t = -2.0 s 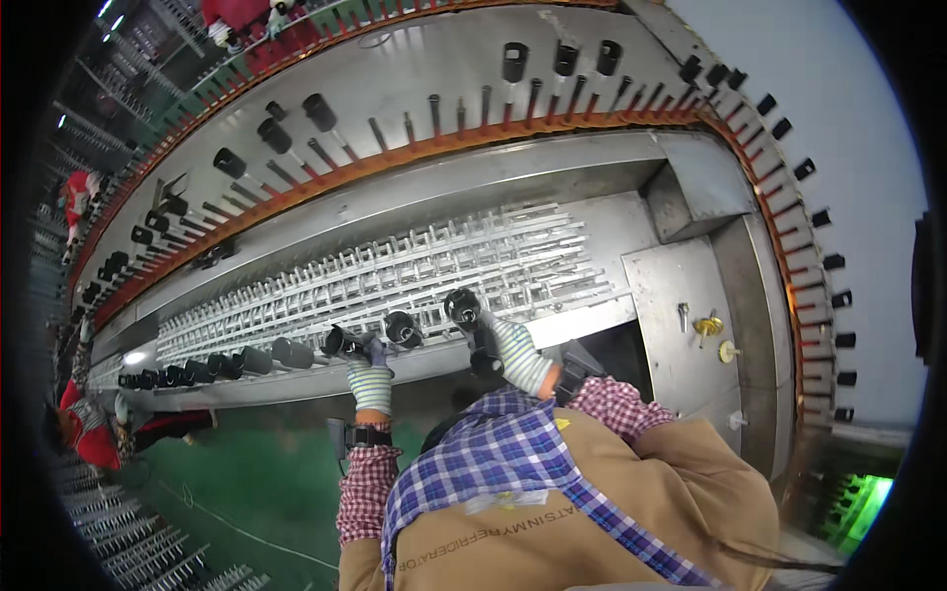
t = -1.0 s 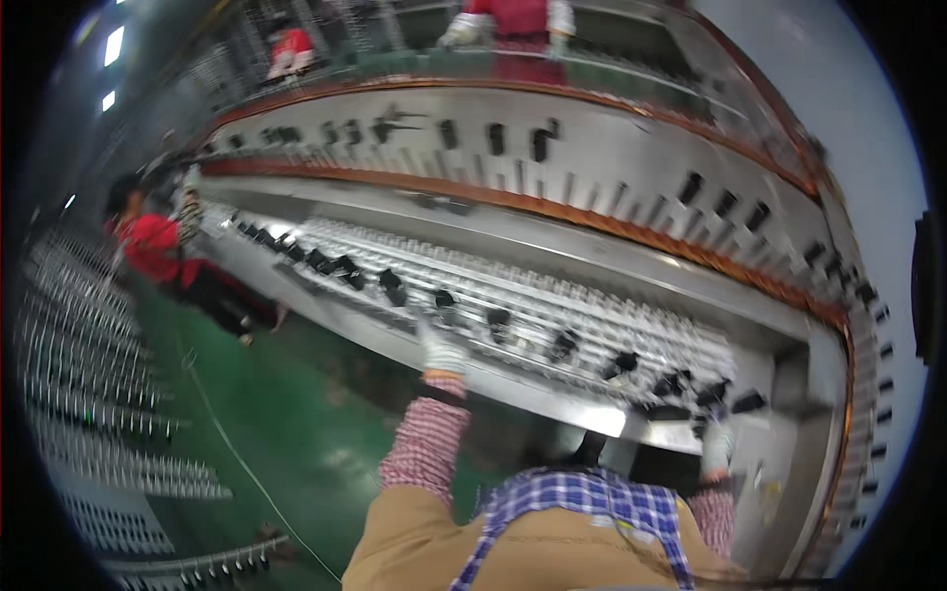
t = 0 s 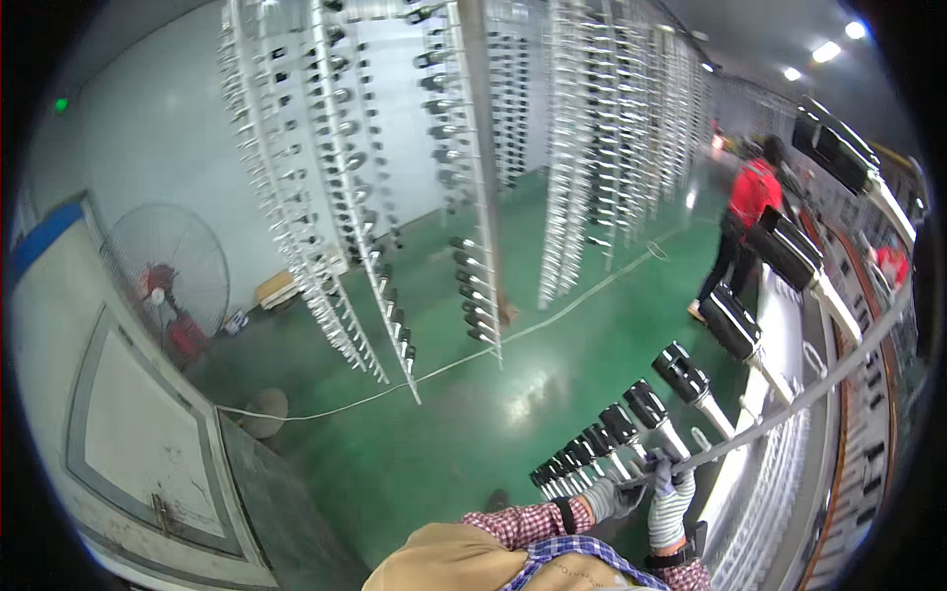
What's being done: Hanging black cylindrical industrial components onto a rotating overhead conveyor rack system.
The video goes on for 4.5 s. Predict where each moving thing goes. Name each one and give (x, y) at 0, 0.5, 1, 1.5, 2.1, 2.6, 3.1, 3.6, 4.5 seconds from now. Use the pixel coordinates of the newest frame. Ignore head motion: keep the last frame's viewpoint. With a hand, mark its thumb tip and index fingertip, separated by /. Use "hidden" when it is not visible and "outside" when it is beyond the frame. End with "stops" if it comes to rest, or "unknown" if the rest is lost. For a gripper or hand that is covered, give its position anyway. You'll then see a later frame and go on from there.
long metal peg rack: (684, 467) (630, 252) (613, 203) (589, 159) (567, 72) (610, 69) hidden hidden hidden
long metal peg rack: (278, 236) (278, 236) (267, 198) (222, 221) (92, 196) (444, 208) (777, 380) (762, 475) (787, 429)
left hand: (624, 470)/(636, 474) (328, 254)/(303, 258) (300, 237)/(304, 238) (271, 213)/(265, 215) (374, 342)/(359, 337) (611, 341)/(606, 338) (728, 340)/(732, 320) (785, 333)/(787, 331) (809, 386)/(809, 389)
right hand: (664, 465)/(669, 449) (625, 265)/(626, 259) (600, 247)/(599, 242) (585, 226)/(583, 223) (546, 87)/(541, 88) (655, 171)/(631, 166) (883, 326)/(874, 325) (825, 457)/(811, 457) (832, 402)/(842, 407)

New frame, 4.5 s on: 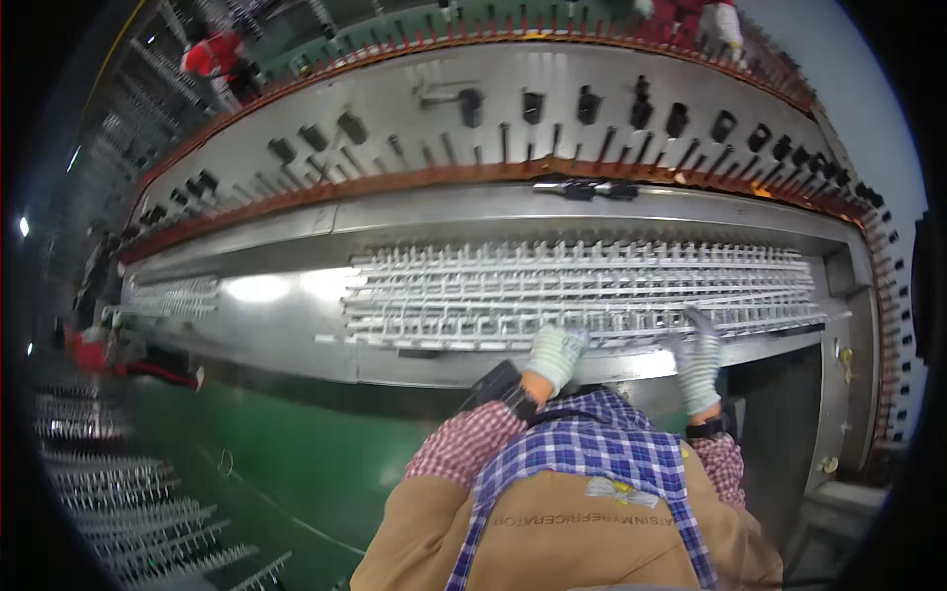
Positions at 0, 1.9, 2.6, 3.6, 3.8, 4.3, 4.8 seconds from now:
long metal peg rack: (592, 340) (544, 363) (549, 355) (594, 374) (601, 375) (583, 363) (577, 356)
black cylindrical component: hidden (390, 370) (407, 364) (409, 357) (414, 357) (425, 341) (433, 332)
black cylindrical component: hidden hidden hidden (762, 212) (733, 192) (556, 357) (591, 347)
black cylindrical component: hidden hidden hidden (752, 167) (752, 167) (535, 311) (503, 336)
left hand: (574, 344)/(575, 340) (418, 348)/(417, 343) (447, 356)/(441, 349) (427, 354)/(425, 354) (429, 357)/(431, 357) (448, 348)/(444, 344) (461, 335)/(444, 335)
right hand: (672, 334)/(689, 313) (612, 366)/(621, 356) (605, 362)/(615, 349) (742, 196)/(738, 191) (730, 183)/(728, 182) (543, 332)/(525, 335) (557, 346)/(553, 341)

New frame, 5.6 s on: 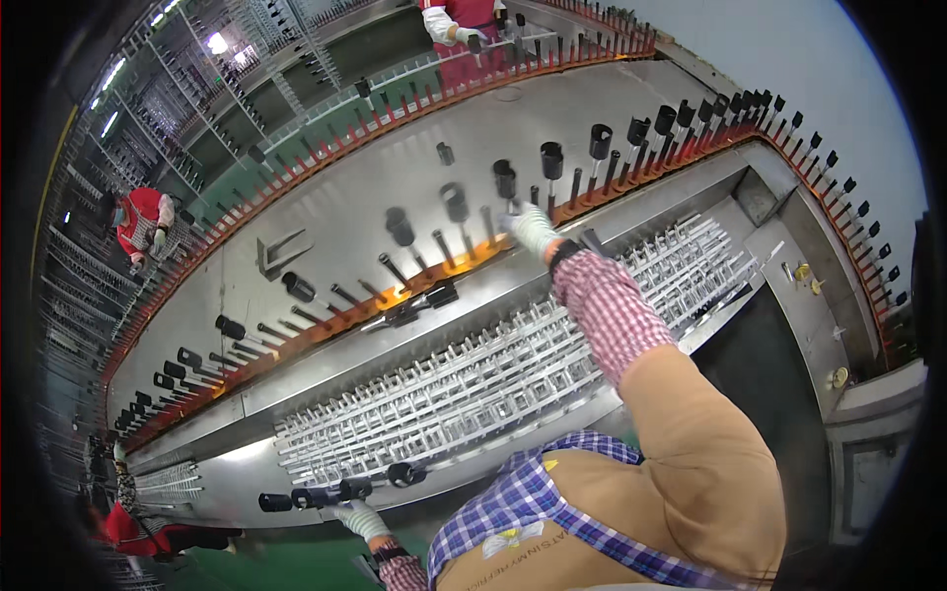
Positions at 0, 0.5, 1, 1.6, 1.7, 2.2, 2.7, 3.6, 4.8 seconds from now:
long metal peg rack: (525, 431) (536, 440) (493, 442) (508, 425) (508, 417) (515, 428) (551, 421) (534, 408) (586, 402)
black cylindrical component: (505, 179) (604, 187) (533, 431) (555, 393) (536, 389) (534, 410) (534, 410) (534, 410) hidden
black cylindrical component: (552, 160) (552, 160) (496, 399) (469, 437) (469, 437) (469, 437) (469, 437) (469, 437) hidden
black cylindrical component: hidden hidden hidden hidden hidden (596, 144) (697, 158) (603, 406) (518, 417)
black cylindrical component: hidden hidden hidden hidden hidden (637, 133) (684, 122) (579, 372) (467, 436)
left hand: (350, 495)/(324, 504) (424, 489)/(387, 492) (435, 453)/(433, 459) (434, 440)/(422, 442) (435, 442)/(417, 443) (419, 462)/(395, 468) (500, 449)/(475, 448) (528, 404)/(507, 411) (553, 428)/(539, 431)
right hand: (503, 212)/(512, 203) (581, 185)/(588, 182) (509, 417)/(497, 419) (527, 406)/(529, 406) (523, 408)/(532, 405) (595, 187)/(608, 173) (689, 151)/(676, 148) (587, 381)/(578, 387) (670, 134)/(667, 137)

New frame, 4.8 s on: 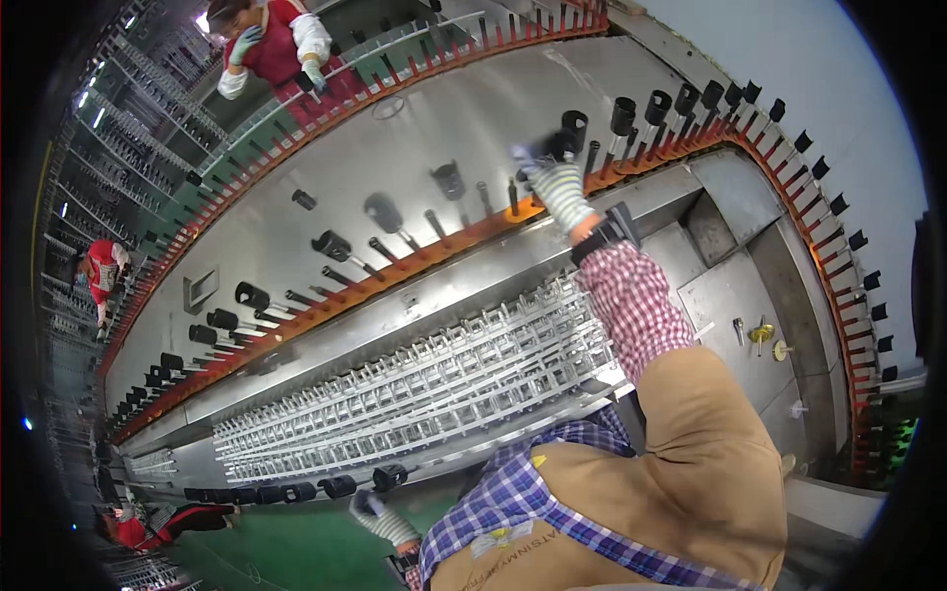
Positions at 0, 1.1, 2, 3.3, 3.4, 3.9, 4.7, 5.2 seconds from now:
long metal peg rack: (414, 476) (408, 469) (422, 449) (422, 480) (421, 490) (419, 466) (392, 453) (330, 453)
black cylindrical component: (558, 148) (387, 482) (387, 482) hidden hidden hidden hidden hidden
black cylindrical component: hidden (578, 160) (550, 451) (503, 465) (503, 465) (503, 465) (503, 465) hidden
black cylindrical component: hidden (562, 131) (437, 473) (437, 473) (437, 473) (437, 473) (437, 473) hidden
black cylindrical component: hidden hidden hidden (719, 196) (693, 182) (621, 442) (665, 418) hidden
black cylindrical component: hidden hidden hidden (703, 151) (685, 155) (598, 400) (593, 428) hidden
left hand: (368, 498)/(359, 497) (423, 456)/(423, 460) (420, 442)/(412, 438) (385, 469)/(388, 460) (382, 476)/(382, 466) (387, 445)/(382, 435) (339, 464)/(345, 455) (285, 458)/(293, 447)
right hand: (524, 152)/(529, 154) (549, 165)/(558, 160) (509, 435)/(503, 429) (693, 178)/(690, 175) (674, 176)/(676, 168) (614, 401)/(593, 403) (626, 432)/(630, 438) (693, 415)/(693, 407)

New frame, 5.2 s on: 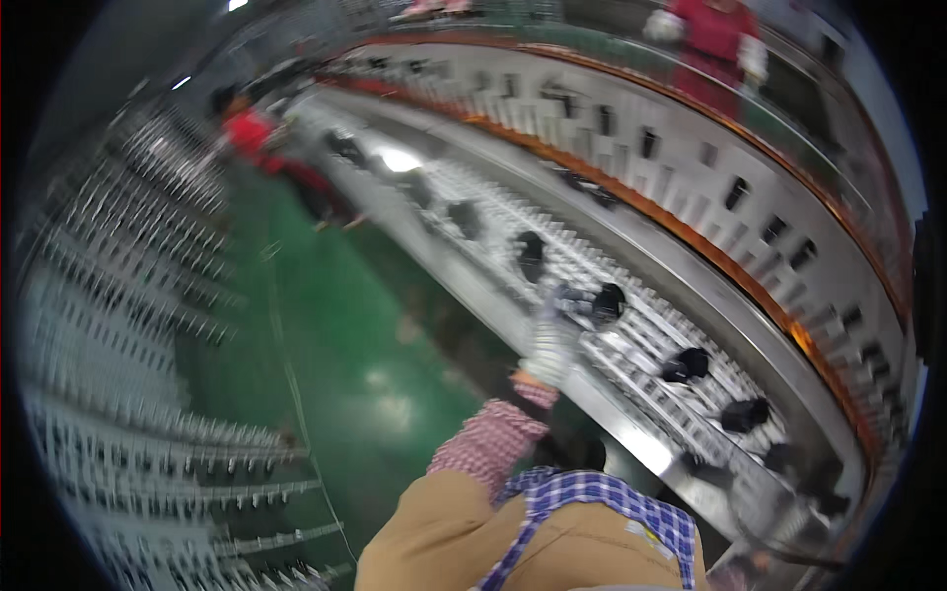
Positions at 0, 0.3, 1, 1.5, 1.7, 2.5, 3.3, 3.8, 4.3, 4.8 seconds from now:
long metal peg rack: (570, 318) (545, 378) (262, 315) (137, 341) (99, 336) (94, 351) hidden hidden hidden hidden
long metal peg rack: hidden hidden hidden hidden hidden hidden (433, 199) (433, 199) (454, 202) (434, 200)
left hand: (553, 289)/(568, 287) (525, 344)/(531, 345) (313, 388)/(327, 379) (295, 445)/(300, 438) (290, 440)/(296, 434) (295, 394)/(304, 391) (325, 173)/(331, 176) (377, 122)/(384, 117) (340, 97)/(343, 94) (308, 116)/(312, 114)
right hand: (791, 501)/(792, 496) (832, 433)/(835, 418) (271, 346)/(265, 342) (134, 348)/(135, 347) (89, 342)/(94, 341) (107, 357)/(105, 353) (398, 180)/(403, 186) (376, 170)/(383, 177) (468, 170)/(479, 179) (440, 188)/(432, 174)

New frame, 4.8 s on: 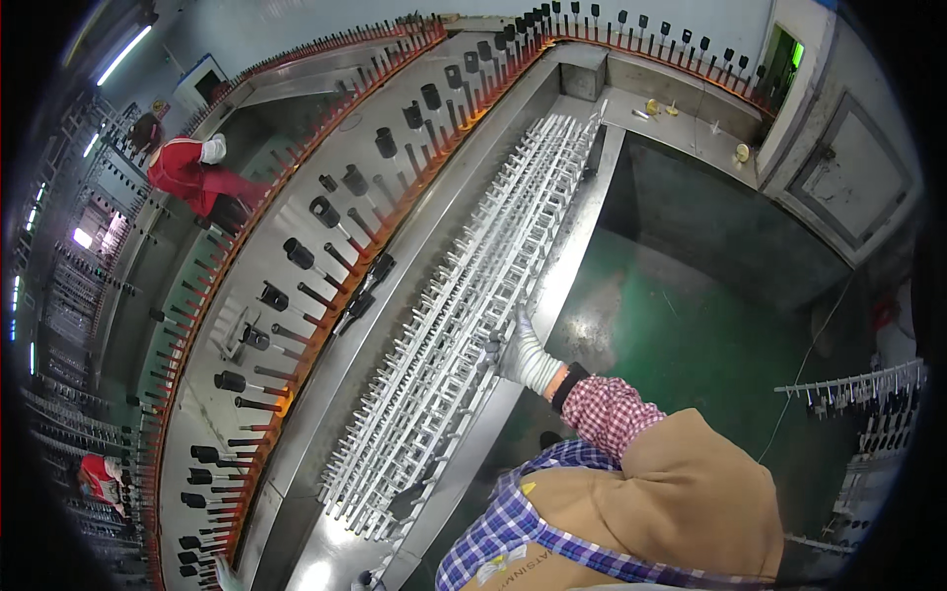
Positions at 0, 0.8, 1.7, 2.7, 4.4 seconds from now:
long metal peg rack: (496, 369) (469, 382) (490, 331) (459, 424) (515, 374)
black cylindrical component: hidden hidden (336, 312) (422, 564) (403, 511)
black cylindrical component: hidden hidden (300, 276) (380, 561) (376, 537)
left hand: (373, 579)/(366, 575) (360, 542)/(340, 526) (354, 289)/(343, 287) (390, 528)/(401, 525) (426, 483)/(412, 489)
right hand: (525, 303)/(497, 331) (484, 331)/(477, 346) (480, 298)/(475, 304) (384, 207)/(391, 216) (403, 185)/(410, 179)

